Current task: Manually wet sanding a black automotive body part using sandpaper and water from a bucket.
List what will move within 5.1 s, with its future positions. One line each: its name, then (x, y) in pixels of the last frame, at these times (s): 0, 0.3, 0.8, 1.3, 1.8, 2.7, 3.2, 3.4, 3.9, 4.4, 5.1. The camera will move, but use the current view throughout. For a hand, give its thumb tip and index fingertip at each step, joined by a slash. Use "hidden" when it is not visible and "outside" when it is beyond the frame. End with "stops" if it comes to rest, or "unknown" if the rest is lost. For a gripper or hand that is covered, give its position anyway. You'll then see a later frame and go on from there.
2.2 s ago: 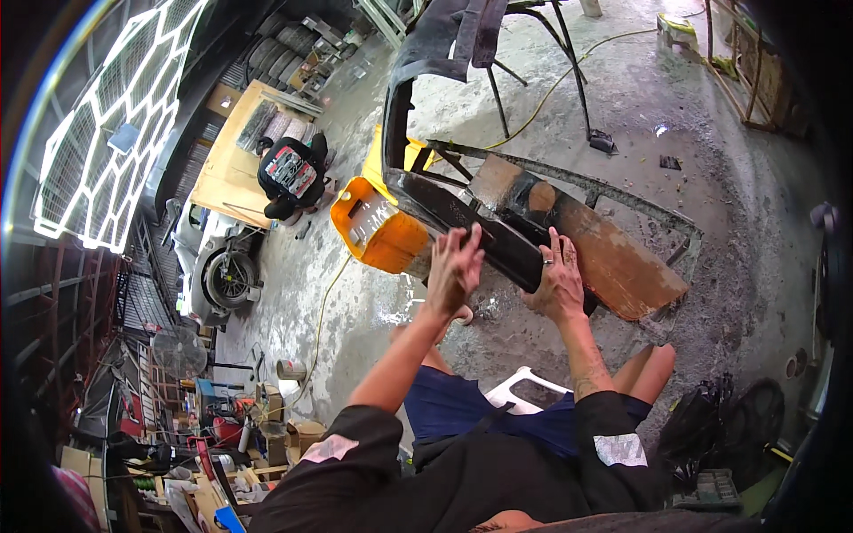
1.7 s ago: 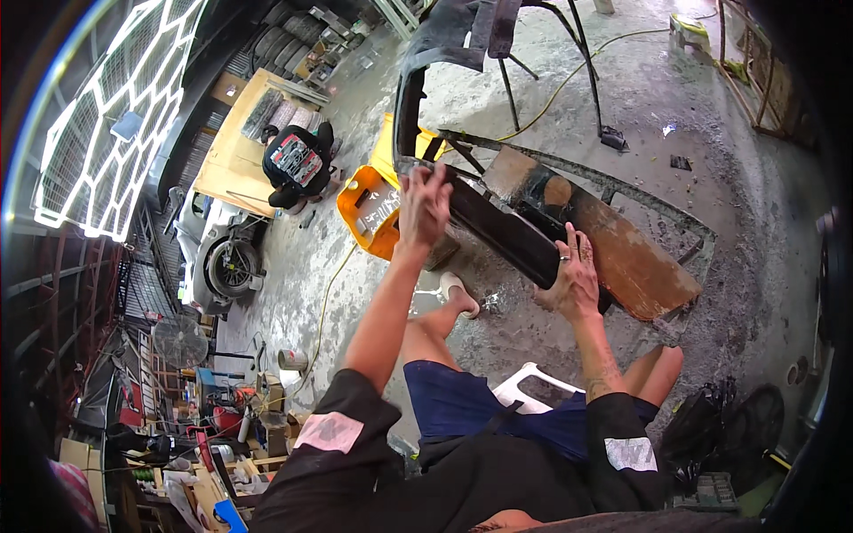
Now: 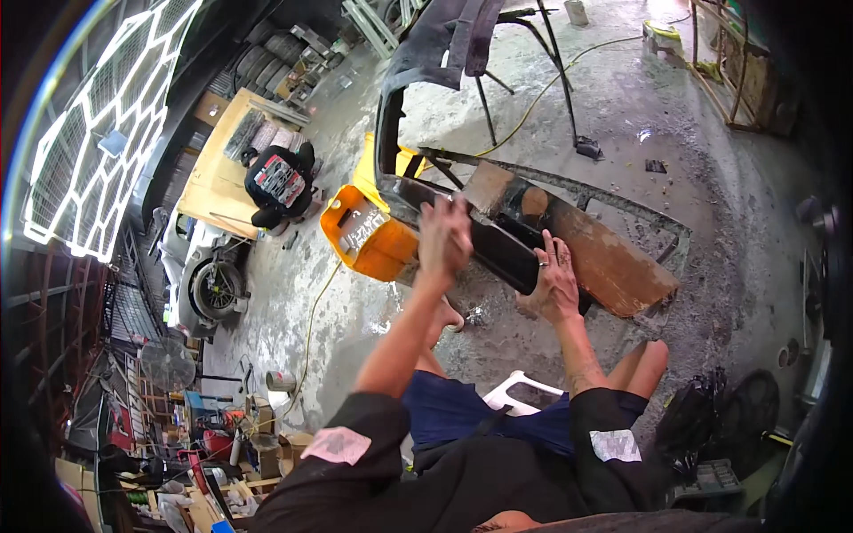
small dark sanding block: (453, 204) (466, 208) (496, 228) (495, 240) (471, 218) (497, 247) (480, 199) (504, 259) (489, 205) (499, 243) (451, 224)
left hand: (471, 231)/(472, 209) (483, 230)/(480, 204) (504, 243)/(504, 219) (503, 254)/(505, 227) (489, 251)/(492, 220) (508, 261)/(510, 234) (495, 226)/(492, 199) (507, 262)/(505, 236) (504, 232)/(502, 207) (507, 253)/(503, 225) (465, 234)/(459, 209)

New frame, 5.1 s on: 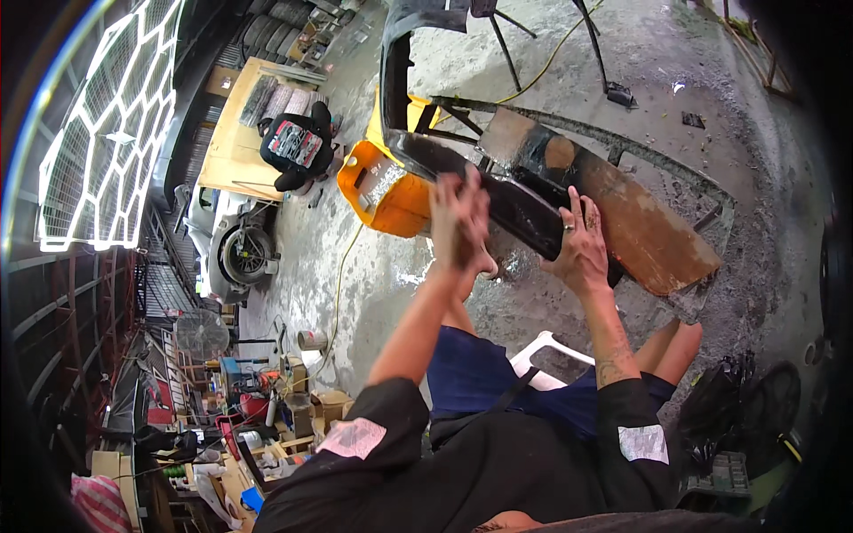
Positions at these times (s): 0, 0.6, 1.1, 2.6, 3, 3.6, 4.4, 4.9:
small dark sanding block: (462, 180) (440, 147) (465, 190) (477, 198) (457, 170) (474, 204) (450, 164) (490, 204)
left hand: (479, 190)/(470, 162) (467, 180)/(463, 149) (473, 200)/(473, 171) (488, 204)/(482, 178) (474, 185)/(470, 159) (478, 213)/(481, 182) (463, 188)/(466, 158) (493, 210)/(495, 182)

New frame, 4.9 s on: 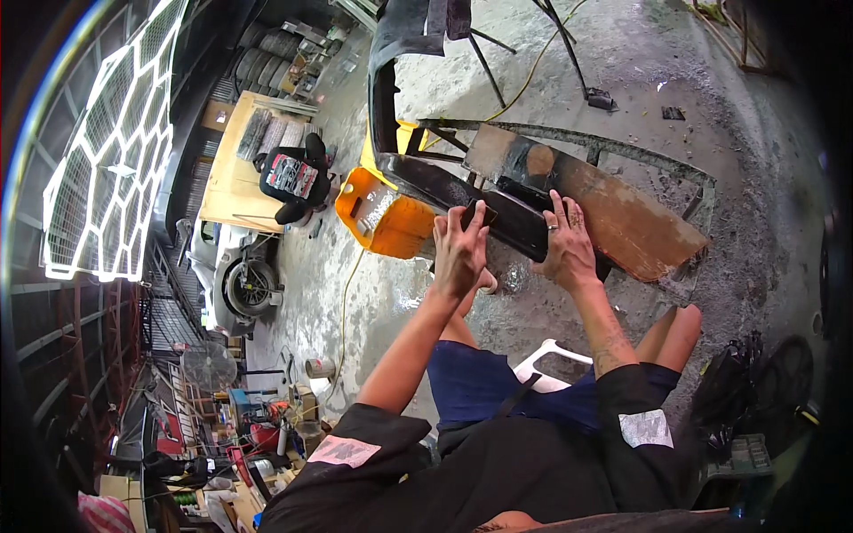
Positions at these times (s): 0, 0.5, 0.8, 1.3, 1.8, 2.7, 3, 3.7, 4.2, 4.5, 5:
small dark sanding block: (477, 215) (359, 174) (367, 192) (373, 181) (383, 161) (437, 176) (438, 179) (448, 173) (458, 205) (459, 203) (426, 233)
left hand: (481, 220)/(480, 193) (362, 175)/(349, 163) (368, 192)/(362, 188) (390, 217)/(390, 214) (381, 172)/(390, 150) (458, 192)/(455, 170) (463, 199)/(463, 177) (469, 192)/(463, 166) (466, 210)/(463, 186) (471, 210)/(464, 185) (440, 235)/(428, 217)
right hand: (536, 260)/(547, 210) (542, 261)/(552, 212) (547, 266)/(552, 215) (550, 272)/(556, 219) (544, 262)/(553, 213) unknown

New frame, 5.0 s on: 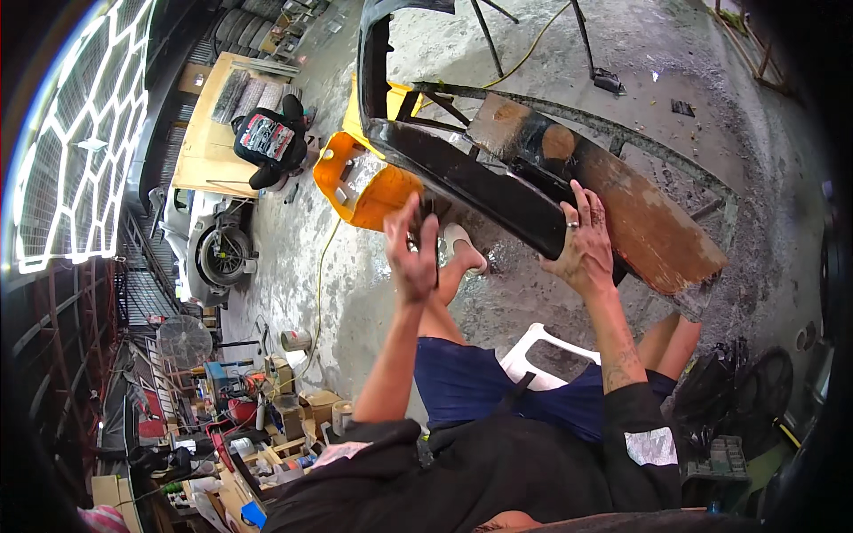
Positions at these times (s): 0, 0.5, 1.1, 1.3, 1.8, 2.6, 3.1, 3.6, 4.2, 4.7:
small dark sanding block: (422, 217) (503, 291) (450, 175) (449, 165) (473, 205) (431, 166) (469, 201) (459, 128) (495, 208) (471, 141)
left hand: (440, 220)/(426, 198) (489, 270)/(495, 267) (472, 206)/(467, 169) (466, 191)/(468, 159) (474, 211)/(478, 180) (450, 192)/(450, 161) (475, 214)/(480, 184) (471, 147)/(460, 115) (497, 214)/(494, 184) (484, 169)/(483, 140)

